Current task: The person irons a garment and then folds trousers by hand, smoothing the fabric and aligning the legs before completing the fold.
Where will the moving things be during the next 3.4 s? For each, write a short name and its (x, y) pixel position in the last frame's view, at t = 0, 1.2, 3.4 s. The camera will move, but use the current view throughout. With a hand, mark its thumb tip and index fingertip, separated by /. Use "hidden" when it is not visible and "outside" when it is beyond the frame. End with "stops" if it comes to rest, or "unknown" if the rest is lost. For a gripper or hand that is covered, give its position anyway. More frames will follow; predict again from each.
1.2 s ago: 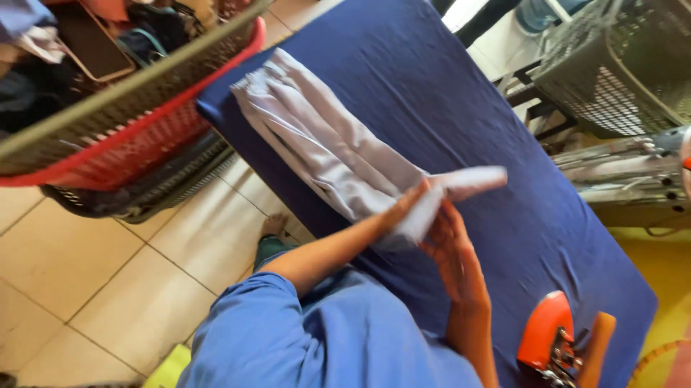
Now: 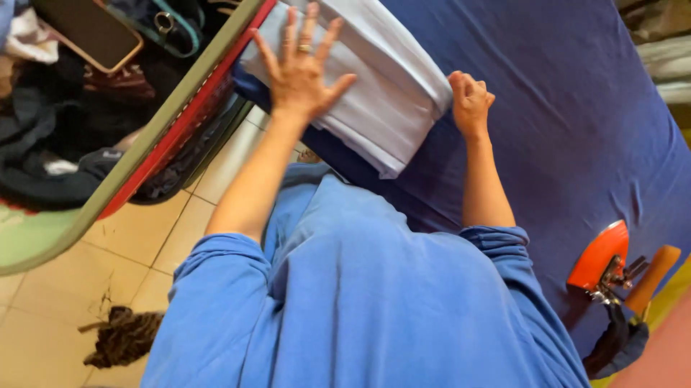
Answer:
light gray trousers: (362, 86) (444, 144) (423, 150)
orange iron with wooden handle: (613, 264) (613, 264) (517, 235)
left hand: (354, 80)/(334, 24) (330, 29)/(333, 33) (408, 98)/(403, 65)
right hand: (456, 76)/(457, 87) (463, 228)/(450, 222) (550, 246)/(562, 239)

